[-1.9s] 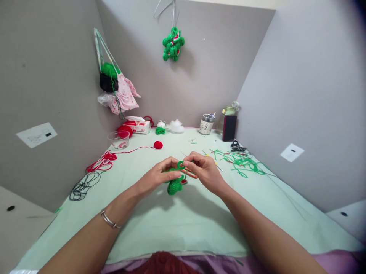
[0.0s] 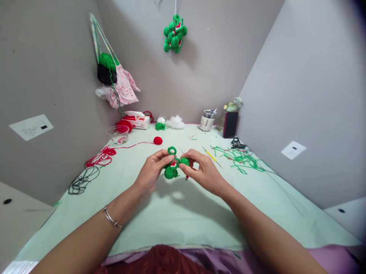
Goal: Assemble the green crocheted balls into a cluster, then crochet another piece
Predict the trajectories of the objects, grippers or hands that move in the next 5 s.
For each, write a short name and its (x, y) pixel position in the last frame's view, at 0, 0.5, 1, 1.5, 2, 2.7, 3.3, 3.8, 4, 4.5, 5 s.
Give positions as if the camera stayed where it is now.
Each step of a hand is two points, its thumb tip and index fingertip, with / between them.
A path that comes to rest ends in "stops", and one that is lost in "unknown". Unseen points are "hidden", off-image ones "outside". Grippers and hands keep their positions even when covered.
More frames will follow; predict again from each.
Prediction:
green crocheted ball cluster: (174, 164) (175, 166) (175, 166) (176, 168) (176, 169) (176, 171) (173, 172) stops
thin sewing needle with green thread: (181, 151) (180, 155) (192, 145) (190, 150) (181, 160) (179, 162) stops
right hand: (181, 165)/(182, 166) (184, 157)/(186, 169) (194, 150)/(188, 141) (189, 155)/(190, 157) (183, 160)/(182, 163) (181, 162)/(181, 165) (179, 163)/(180, 165) (180, 161)/(181, 164) (180, 162)/(181, 164) (179, 164)/(180, 167) (179, 164)/(179, 167)

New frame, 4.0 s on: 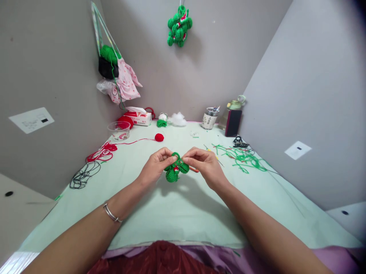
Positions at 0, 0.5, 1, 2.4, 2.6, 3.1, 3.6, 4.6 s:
thin sewing needle with green thread: (181, 159) (180, 161) (180, 161) hidden hidden hidden hidden (193, 151)
right hand: (183, 159)/(183, 161) (182, 161)/(183, 164) (182, 161)/(181, 164) (184, 159)/(186, 166) (181, 161)/(186, 166) (183, 160)/(179, 161) (184, 161)/(184, 163) (192, 151)/(194, 154)

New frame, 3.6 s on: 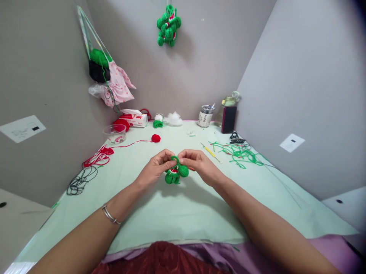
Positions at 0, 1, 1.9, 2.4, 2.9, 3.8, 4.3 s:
green crocheted ball cluster: (175, 171) (171, 171) (183, 181) (172, 171) (182, 167) (172, 167) (179, 167)
thin sewing needle with green thread: hidden (188, 150) (188, 146) (184, 148) (186, 149) (179, 150) (184, 147)
left hand: (177, 160)/(175, 160) (177, 158)/(173, 161) (184, 180)/(189, 173) (172, 156)/(177, 160) (175, 156)/(177, 165) (180, 166)/(178, 156) (177, 166)/(186, 168)
right hand: (178, 160)/(179, 162) (186, 150)/(188, 153) (188, 148)/(188, 146) (187, 150)/(185, 151) (190, 149)/(188, 149) (180, 156)/(182, 158) (182, 153)/(184, 155)

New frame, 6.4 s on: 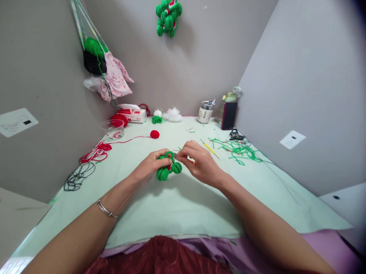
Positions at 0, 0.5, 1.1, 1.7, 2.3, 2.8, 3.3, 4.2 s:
green crocheted ball cluster: (168, 166) (168, 169) (173, 168) (175, 164) (174, 163) (179, 162) (173, 155) (175, 156)
thin sewing needle with green thread: (180, 149) (181, 149) (184, 140) hidden hidden hidden (181, 140) (179, 149)
left hand: (175, 161)/(171, 162) (174, 163)/(169, 164) (176, 160)/(176, 157) (177, 164)/(176, 156) (173, 153)/(178, 161) (175, 162)/(178, 159) (170, 150)/(169, 150) (171, 149)/(173, 151)
right hand: (181, 156)/(180, 163) (182, 155)/(180, 163) (192, 145)/(184, 148) (181, 158)/(180, 155) (182, 157)/(180, 152) (183, 155)/(179, 151) (188, 150)/(181, 149) (185, 150)/(179, 152)

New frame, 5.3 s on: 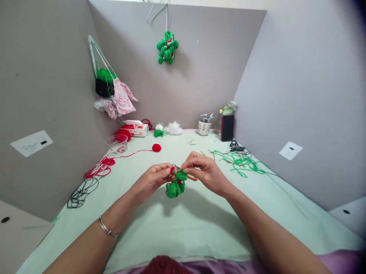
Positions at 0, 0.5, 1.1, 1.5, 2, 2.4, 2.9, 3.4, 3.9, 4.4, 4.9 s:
green crocheted ball cluster: (176, 183) (176, 185) (176, 185) (175, 188) (174, 191) (168, 195) (167, 192) (166, 190) (168, 193) stops
thin sewing needle with green thread: (178, 167) (178, 171) hidden hidden hidden hidden (172, 172) (174, 170) (173, 170) (173, 170) (177, 164)
left hand: (174, 169)/(176, 174) (177, 171)/(178, 177) (177, 170)/(178, 174) (177, 174)/(174, 179) (177, 175)/(175, 177) (176, 174)/(171, 178) (176, 172)/(173, 177) (176, 171)/(173, 177) (177, 173)/(173, 179) (177, 178)/(177, 180) (176, 173)/(173, 178)
right hand: (183, 169)/(181, 172) (180, 171)/(180, 176) (181, 168)/(176, 163) (179, 172)/(176, 177) (178, 169)/(176, 176) (177, 178)/(170, 183) (179, 174)/(171, 179) (178, 168)/(176, 174) (177, 173)/(173, 181) (176, 166)/(176, 172) (178, 164)/(176, 168)

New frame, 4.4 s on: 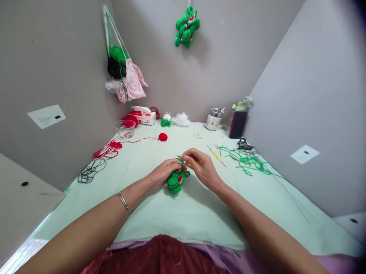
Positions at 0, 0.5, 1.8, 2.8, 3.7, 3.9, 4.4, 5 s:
green crocheted ball cluster: (176, 180) (176, 178) (175, 182) (178, 167) (180, 165) (183, 166) (183, 167) (180, 165)
thin sewing needle with green thread: (182, 158) (188, 154) (193, 153) (196, 149) (184, 159) hidden hidden hidden
left hand: (185, 166)/(184, 169) (185, 162)/(181, 166) (182, 168)/(184, 165) (180, 155)/(178, 155) (181, 156)/(180, 154) (182, 157)/(179, 155) (184, 158)/(182, 158) (181, 154)/(180, 155)
right hand: (186, 155)/(185, 161) (188, 153)/(186, 157) (189, 153)/(189, 156) (196, 149)/(196, 154) (186, 161)/(185, 165) (185, 159)/(184, 164) (185, 159)/(185, 162) (186, 160)/(181, 159)

